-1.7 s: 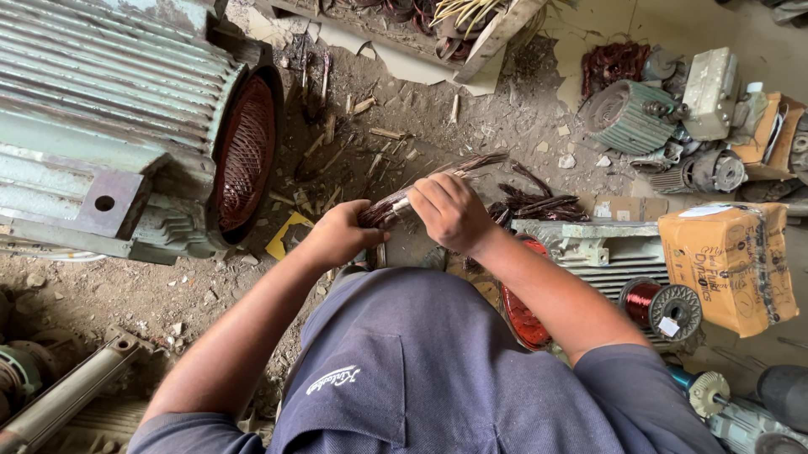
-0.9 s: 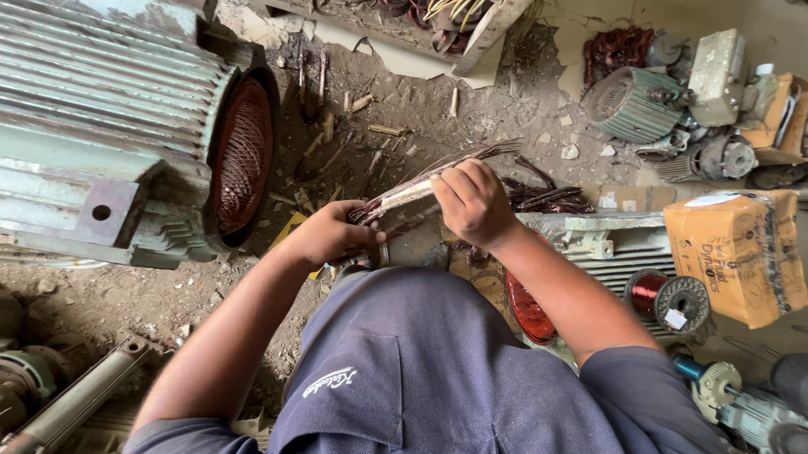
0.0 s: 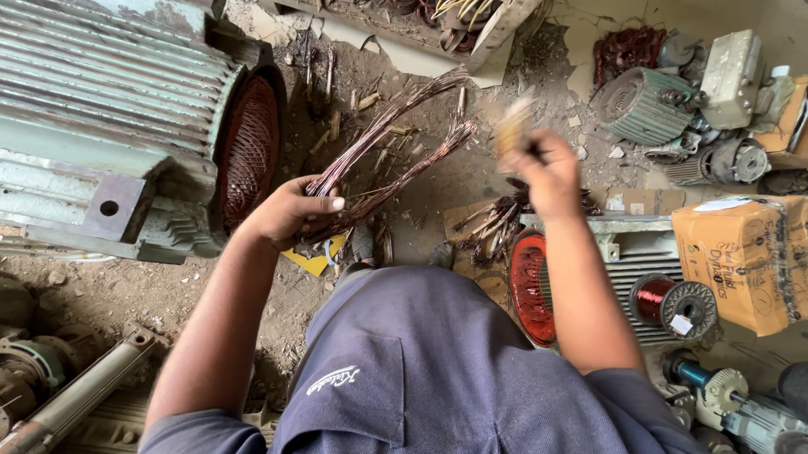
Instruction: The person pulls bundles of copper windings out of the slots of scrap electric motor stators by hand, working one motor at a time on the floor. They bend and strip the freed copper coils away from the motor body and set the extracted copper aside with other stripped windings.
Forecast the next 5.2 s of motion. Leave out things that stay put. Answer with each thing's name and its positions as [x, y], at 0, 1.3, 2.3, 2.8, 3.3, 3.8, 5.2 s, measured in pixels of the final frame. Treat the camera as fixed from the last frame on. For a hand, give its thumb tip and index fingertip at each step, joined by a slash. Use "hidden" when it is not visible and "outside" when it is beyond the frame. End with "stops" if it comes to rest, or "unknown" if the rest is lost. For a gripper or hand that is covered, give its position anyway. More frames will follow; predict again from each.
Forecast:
bent copper winding bundle: [366, 170] [374, 210] [391, 207] [391, 218] [394, 223] [409, 214] [523, 191]
left hand: [339, 207]/[331, 196] [351, 231]/[360, 220] [353, 214]/[354, 200] [361, 232]/[371, 255] [389, 251]/[369, 256] [387, 247]/[383, 190] [517, 176]/[524, 129]
right hand: [511, 151]/[512, 143] [401, 177]/[394, 169] [416, 222]/[418, 203] [434, 205]/[428, 194] [412, 202]/[411, 199] [429, 218]/[427, 200] [505, 201]/[521, 203]

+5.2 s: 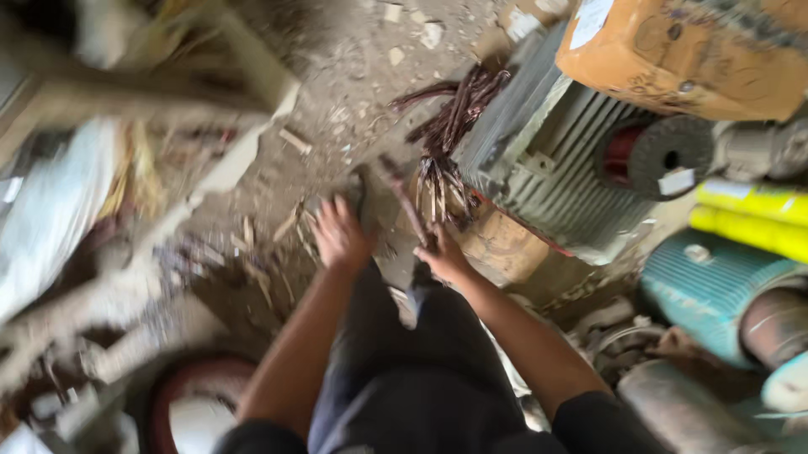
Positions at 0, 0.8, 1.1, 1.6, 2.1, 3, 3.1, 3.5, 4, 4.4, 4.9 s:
U-shaped copper winding bundle with paper insulation: hidden [434, 176] [433, 200] [416, 203] [353, 263] outside outside outside outside outside outside
brown-stained insulation paper strip: hidden hidden hidden hidden [378, 243] outside outside outside outside outside outside
left hand: [386, 220]/[340, 179] [399, 263]/[392, 245] [396, 284]/[390, 268] [402, 252]/[390, 229] [314, 274]/[325, 265] outside outside outside outside outside outside
right hand: [404, 243]/[420, 216] [424, 181]/[443, 165] [424, 214]/[454, 208] [419, 215]/[423, 211] [403, 262]/[396, 258] outside/[262, 440] outside outside outside outside outside

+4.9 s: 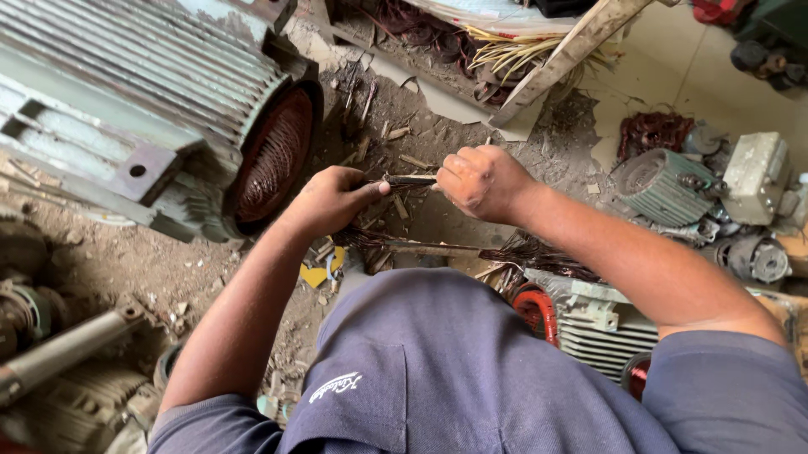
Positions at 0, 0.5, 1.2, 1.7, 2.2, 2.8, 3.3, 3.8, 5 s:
U-shaped copper winding bundle with paper insulation: [410, 209] [433, 226] [443, 224] [449, 227] [451, 218] [455, 213] [450, 213] [453, 214] [467, 223]
brown-stained insulation paper strip: [419, 179] [440, 193] [446, 195] [451, 198] [459, 186] [464, 190] [460, 186] [464, 200] [475, 207]
left hand: [388, 187]/[366, 201] [414, 206]/[394, 214] [409, 215]/[386, 223] [413, 217]/[392, 226] [431, 213]/[403, 209] [441, 214]/[415, 205] [440, 214]/[417, 202] [438, 226]/[424, 211] [438, 232]/[444, 216]
right hand: [439, 190]/[456, 185] [467, 193]/[470, 184] [487, 184]/[472, 180] [490, 211]/[477, 190] [487, 181]/[489, 177] [484, 190]/[480, 186] [475, 187]/[477, 185] [481, 203]/[477, 194] [502, 214]/[504, 210]

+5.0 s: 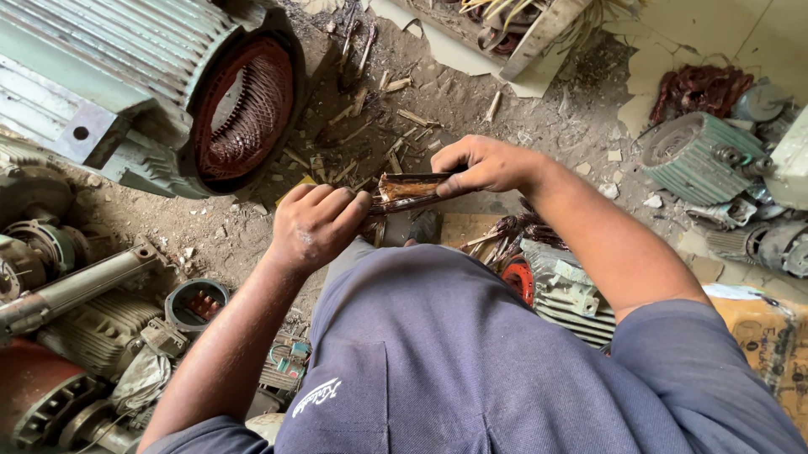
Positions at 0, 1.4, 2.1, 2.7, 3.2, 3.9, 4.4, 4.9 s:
U-shaped copper winding bundle with paper insulation: [398, 204] [402, 204] [382, 195] [395, 168] [411, 154] [391, 130] [370, 158] [308, 147]
brown-stained insulation paper strip: [414, 187] [443, 135] hidden hidden hidden hidden hidden hidden
left hand: [362, 213]/[365, 197] [360, 227]/[378, 214] [350, 216]/[361, 196] [342, 170]/[350, 176] [379, 161]/[373, 169] [340, 154]/[340, 163] [330, 177]/[328, 169] [274, 180]/[275, 169]
right hand: [441, 196]/[447, 191] [465, 161]/[459, 158] [412, 206]/[423, 217] [423, 196]/[443, 186] [401, 188]/[400, 178] [453, 169]/[453, 167] [405, 132]/[393, 105] [374, 164]/[369, 142]

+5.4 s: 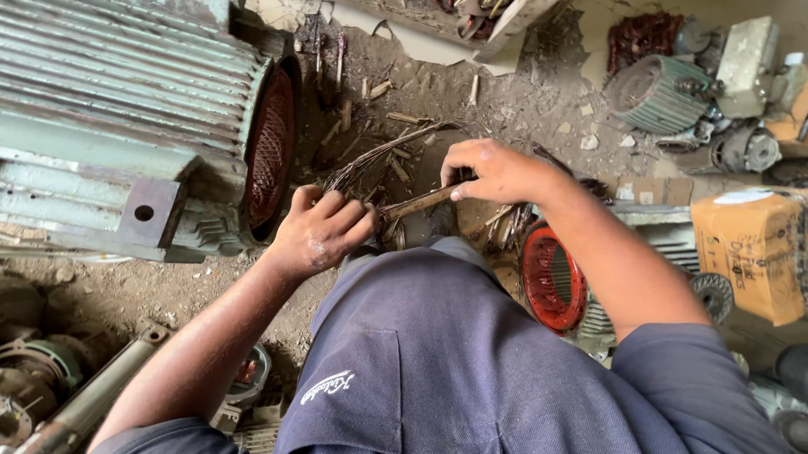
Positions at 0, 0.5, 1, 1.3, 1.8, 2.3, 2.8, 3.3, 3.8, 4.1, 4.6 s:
U-shaped copper winding bundle with paper insulation: [389, 183] [399, 175] [417, 176] [421, 169] [425, 140] [422, 152] [425, 160] [439, 128] [471, 163] [450, 132] [409, 143]
left hand: [356, 229]/[370, 214] [362, 224]/[374, 208] [368, 233]/[380, 206] [372, 198]/[361, 146] [376, 169]/[366, 170] [380, 175]/[369, 176] [378, 179]/[373, 179] [393, 194]/[388, 175] [410, 221]/[418, 199] [394, 208]/[391, 190] [337, 185]/[352, 189]
right hand: [455, 200]/[450, 184] [459, 209]/[459, 195] [475, 205]/[469, 194] [481, 195]/[475, 185] [434, 179]/[426, 168] [443, 186]/[432, 172] [441, 199]/[433, 190] [442, 173]/[452, 155] [449, 155]/[448, 153] [451, 161]/[453, 162] [495, 146]/[517, 129]

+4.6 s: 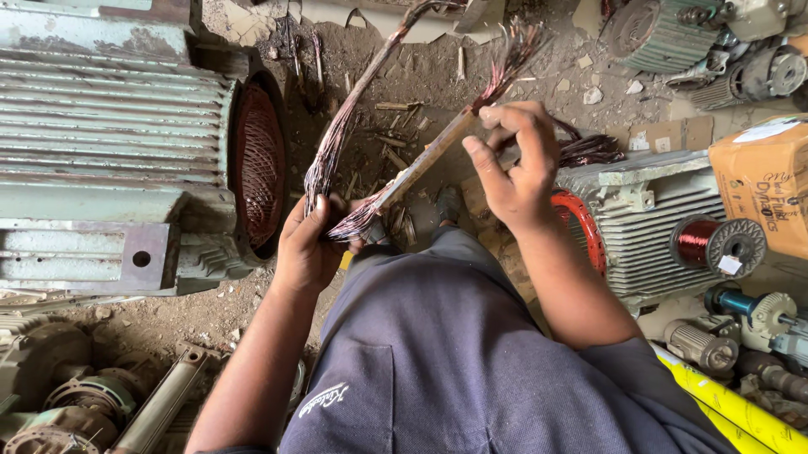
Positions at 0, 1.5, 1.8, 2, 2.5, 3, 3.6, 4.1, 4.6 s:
U-shaped copper winding bundle with paper insulation: [385, 145] [386, 161] [377, 133] [392, 97] [418, 38] [397, 56] outside [375, 19] outside
left hand: [319, 201]/[337, 202] [346, 244]/[364, 206] [362, 207]/[370, 206] [378, 182]/[390, 174] [429, 122]/[428, 114] [396, 126]/[408, 128] [386, 111]/[374, 109] [374, 143]/[353, 128] [370, 146]/[349, 137]
right hand: [469, 138]/[488, 117] [445, 154]/[450, 130] [434, 114]/[433, 85] [439, 79]/[438, 49] [456, 4]/outside [444, 10]/[428, 4] [384, 2]/outside outside/[345, 17] [315, 18]/[322, 29]

